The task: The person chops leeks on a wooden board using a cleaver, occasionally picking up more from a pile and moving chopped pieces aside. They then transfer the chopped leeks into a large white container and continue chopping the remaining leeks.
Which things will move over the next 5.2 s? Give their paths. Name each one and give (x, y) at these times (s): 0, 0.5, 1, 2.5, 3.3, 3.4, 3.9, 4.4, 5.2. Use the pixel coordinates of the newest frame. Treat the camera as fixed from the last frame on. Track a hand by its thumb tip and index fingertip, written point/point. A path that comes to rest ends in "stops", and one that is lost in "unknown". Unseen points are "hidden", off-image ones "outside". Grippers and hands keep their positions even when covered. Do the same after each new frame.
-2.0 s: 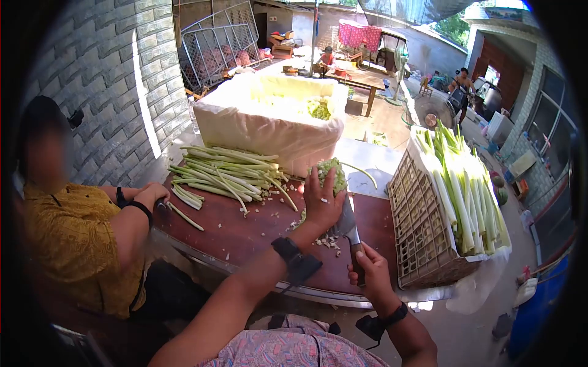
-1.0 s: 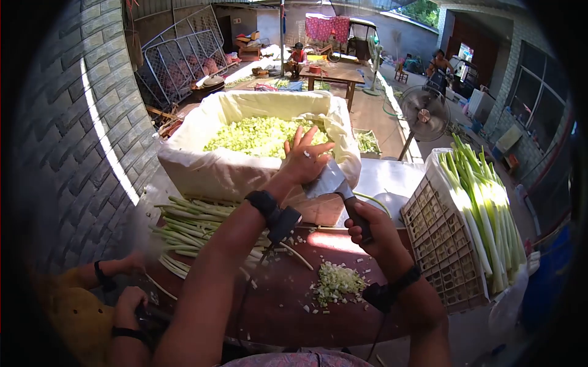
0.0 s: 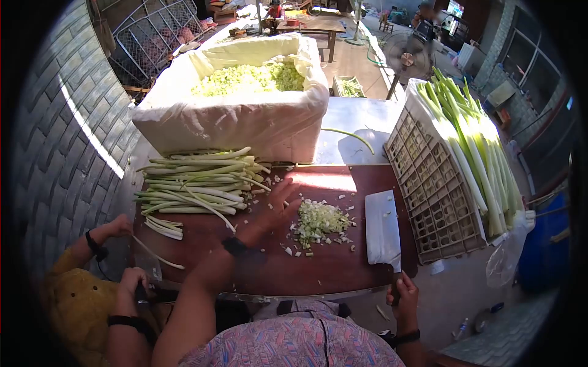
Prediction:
steel cleaver with dark handle: (383, 231) (343, 240) (334, 243) (295, 100) (382, 211) (383, 221) (379, 222) (328, 212) (325, 234)
small chopped leek scraps: hidden hidden hidden (295, 203) (295, 203) (295, 203) (301, 198) (299, 207) (297, 226)
left hand: (299, 203)/(296, 185) (330, 232)/(319, 207) (329, 230)/(317, 210) (294, 89)/(300, 86) (284, 198)/(283, 197) (275, 205)/(275, 202) (298, 186)/(290, 171) (287, 195)/(283, 178) (281, 212)/(272, 201)
right hand: (399, 279)/(399, 269) (359, 281)/(359, 268) (352, 280)/(348, 267) (326, 123)/(319, 126) (402, 257)/(398, 248) (401, 265)/(397, 259) (390, 269)/(390, 262) (356, 251)/(352, 242) (362, 272)/(356, 263)

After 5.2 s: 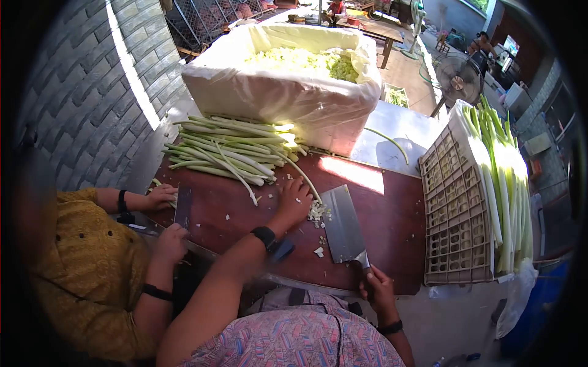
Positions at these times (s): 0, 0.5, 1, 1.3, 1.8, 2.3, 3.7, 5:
steel cleaver with dark handle: (344, 228) (345, 235) (347, 249) (325, 251) (324, 217) (341, 117) (376, 249) (383, 246)
small chopped leek scraps: (318, 213) (318, 216) (315, 235) (307, 230) (309, 173) hidden hidden hidden
small bunch of thin leek stalks: hidden hidden hidden hidden hidden hidden (251, 181) (316, 223)
left hand: (306, 195)/(301, 182) (309, 210)/(309, 193) (320, 262)/(304, 222) (318, 238)/(303, 211) (318, 195)/(322, 174) (343, 81)/(345, 78) (245, 184)/(250, 180) (307, 201)/(314, 195)
right hand: (368, 274)/(365, 264) (367, 284)/(365, 272) (371, 296)/(368, 284) (348, 292)/(345, 280) (355, 264)/(348, 247) (382, 162)/(372, 159) (387, 298)/(383, 298) (393, 291)/(390, 289)

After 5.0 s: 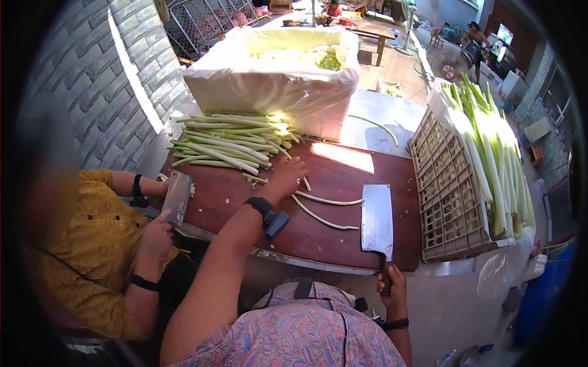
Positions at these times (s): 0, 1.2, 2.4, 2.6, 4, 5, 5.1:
steel cleaver with dark handle: (377, 222) (378, 223) (341, 228) (335, 221) (374, 224) (362, 221) (350, 227)
small bunch of thin leek stalks: (311, 204) (304, 211) (315, 219) (318, 224) (323, 216) (320, 219) (318, 220)
left hand: (301, 184)/(307, 177) (316, 218)/(319, 210) (318, 223)/(317, 223) (313, 229)/(313, 225) (332, 225)/(341, 207) (321, 231)/(322, 214) (318, 231)/(318, 215)
right hand: (390, 267)/(387, 266) (390, 268)/(386, 261) (366, 284)/(369, 263) (359, 277)/(361, 256) (387, 281)/(397, 261) (378, 293)/(390, 271) (373, 294)/(383, 272)

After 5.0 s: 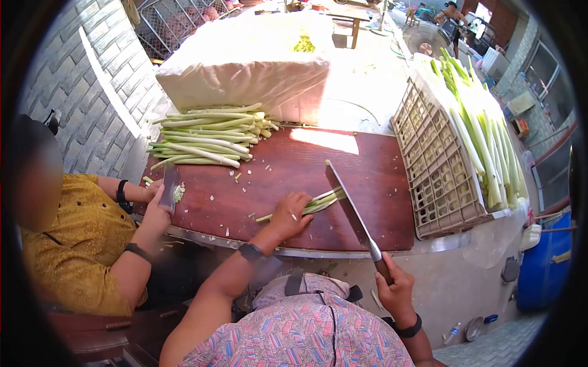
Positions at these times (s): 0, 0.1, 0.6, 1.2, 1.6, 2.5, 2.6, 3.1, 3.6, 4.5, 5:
steel cleaver with dark handle: (351, 204) (340, 211) (317, 216) (298, 204) (319, 208) (346, 210) (343, 209) (347, 205) (335, 207) (325, 207) (323, 202)
left hand: (310, 218)/(310, 200) (308, 218)/(306, 202) (302, 215)/(298, 210) (297, 219)/(297, 214) (293, 184)/(290, 180) (321, 215)/(322, 200) (321, 215)/(321, 201) (320, 214)/(321, 205) (320, 211)/(319, 207) stops
right hand: (377, 275)/(386, 252) (371, 277)/(379, 254) (354, 278)/(356, 253) (335, 261)/(335, 235) (356, 274)/(359, 251) (372, 268)/(377, 242) (374, 268)/(377, 241) (378, 257)/(379, 234) (371, 268)/(372, 244) (369, 251)/(362, 229) (370, 250)/(366, 228)

